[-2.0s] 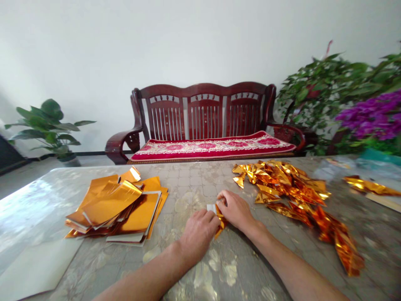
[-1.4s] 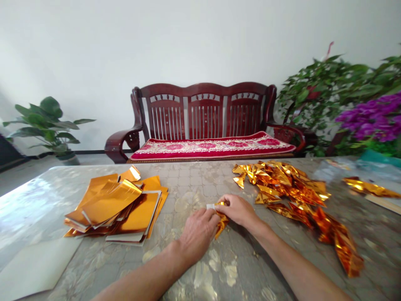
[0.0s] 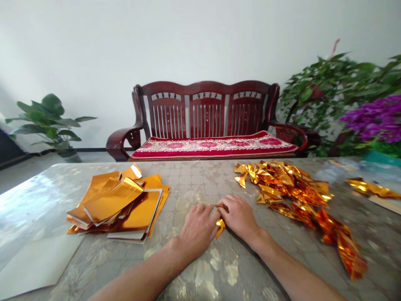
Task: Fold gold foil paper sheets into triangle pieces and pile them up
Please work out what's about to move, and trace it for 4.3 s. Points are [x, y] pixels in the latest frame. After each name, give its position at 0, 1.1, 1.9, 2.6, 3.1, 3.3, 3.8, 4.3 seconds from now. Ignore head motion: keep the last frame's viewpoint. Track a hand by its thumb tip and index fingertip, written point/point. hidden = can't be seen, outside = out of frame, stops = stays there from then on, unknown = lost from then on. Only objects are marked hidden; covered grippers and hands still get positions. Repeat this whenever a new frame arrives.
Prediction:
left hand: [219, 224]/[219, 218] [219, 223]/[217, 219] [218, 224]/[218, 216] [217, 224]/[217, 217] [218, 224]/[220, 214] [219, 224]/[220, 217] [216, 225]/[218, 220] [222, 230]/[226, 228]
right hand: [222, 206]/[220, 209] [219, 207]/[221, 214] [223, 211]/[221, 216] [224, 214]/[220, 218] [224, 211]/[219, 218] [224, 211]/[217, 216] [223, 210]/[216, 206] [221, 209]/[216, 211]

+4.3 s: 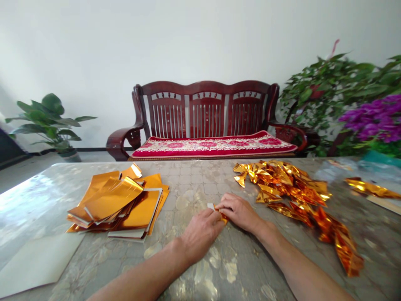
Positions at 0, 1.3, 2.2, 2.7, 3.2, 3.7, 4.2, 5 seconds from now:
small folded gold foil paper: [220, 215] [214, 207] [213, 212] [212, 213] [213, 214] [213, 215] [214, 216] [215, 218]
left hand: [221, 229]/[225, 226] [215, 223]/[217, 219] [210, 213]/[208, 198] [208, 208]/[205, 207] [205, 208]/[205, 211] [202, 208]/[203, 212] [208, 213]/[204, 218] [208, 214]/[205, 213]

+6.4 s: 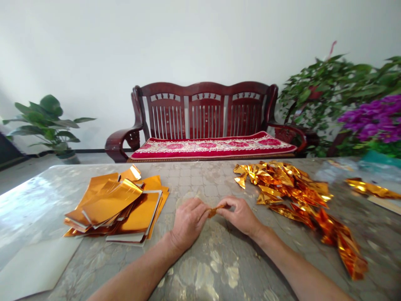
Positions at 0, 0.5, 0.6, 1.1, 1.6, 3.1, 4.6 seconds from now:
left hand: [210, 209]/[209, 214] [209, 209]/[208, 211] [210, 210]/[209, 213] [207, 205]/[202, 206] [209, 205]/[203, 206] [207, 210]/[211, 204] [211, 211]/[216, 205]
right hand: [216, 209]/[216, 212] [217, 208]/[216, 210] [218, 207]/[215, 211] [220, 211]/[211, 197] [212, 216]/[206, 210] [217, 207]/[212, 208] [221, 198]/[223, 200]

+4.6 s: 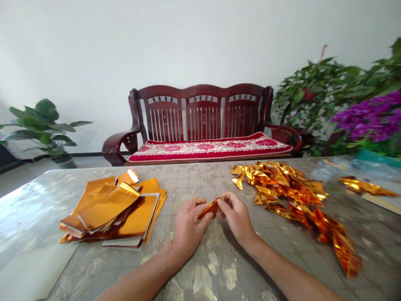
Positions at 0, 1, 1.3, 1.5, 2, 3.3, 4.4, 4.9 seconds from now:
small folded gold foil paper: [211, 209] [209, 215] [208, 216] [207, 218] [208, 220] [208, 221] [211, 211] [211, 209]
left hand: [209, 213]/[214, 207] [205, 208]/[207, 215] [207, 211]/[210, 211] [206, 210]/[209, 213] [212, 209]/[209, 216] [208, 211]/[209, 216] [204, 207]/[207, 206] [203, 209]/[206, 205]
right hand: [218, 199]/[220, 202] [212, 206]/[215, 208] [212, 205]/[215, 209] [211, 204]/[214, 210] [213, 202]/[209, 208] [211, 205]/[212, 213] [218, 197]/[218, 203] [219, 195]/[219, 202]

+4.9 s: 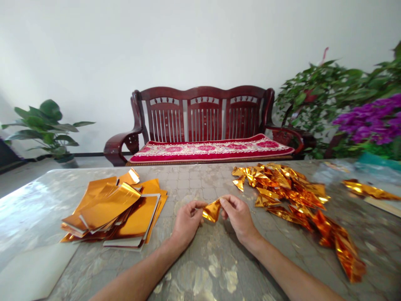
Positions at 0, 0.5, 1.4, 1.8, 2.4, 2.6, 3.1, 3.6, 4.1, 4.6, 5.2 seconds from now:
left hand: [204, 210]/[207, 207] [202, 212]/[205, 210] [206, 206]/[202, 204] [204, 205]/[200, 204] [203, 205]/[199, 205] [202, 206]/[200, 205] [204, 208]/[202, 208] [205, 209]/[202, 208] [205, 210]/[204, 210] [205, 209]/[203, 209] [207, 210]/[202, 203]

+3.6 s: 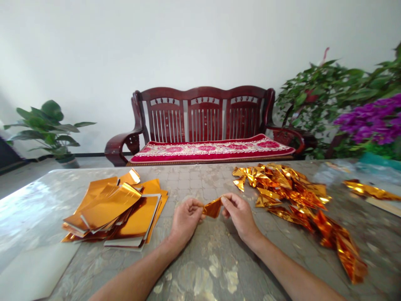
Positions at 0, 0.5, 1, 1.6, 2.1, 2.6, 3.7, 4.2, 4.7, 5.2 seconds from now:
left hand: [205, 209]/[202, 208] [206, 210]/[204, 210] [206, 209]/[203, 209] [208, 210]/[202, 203] [200, 208]/[200, 208] [197, 207]/[202, 210] [199, 211]/[205, 214] [204, 215]/[209, 217] stops
right hand: [221, 197]/[221, 201] [221, 199]/[222, 206] [221, 197]/[220, 201] [223, 195]/[224, 200] [222, 200]/[222, 200] [223, 212]/[213, 211] [220, 212]/[213, 215] [218, 214]/[211, 216] [215, 217]/[208, 218] [217, 214]/[210, 214]

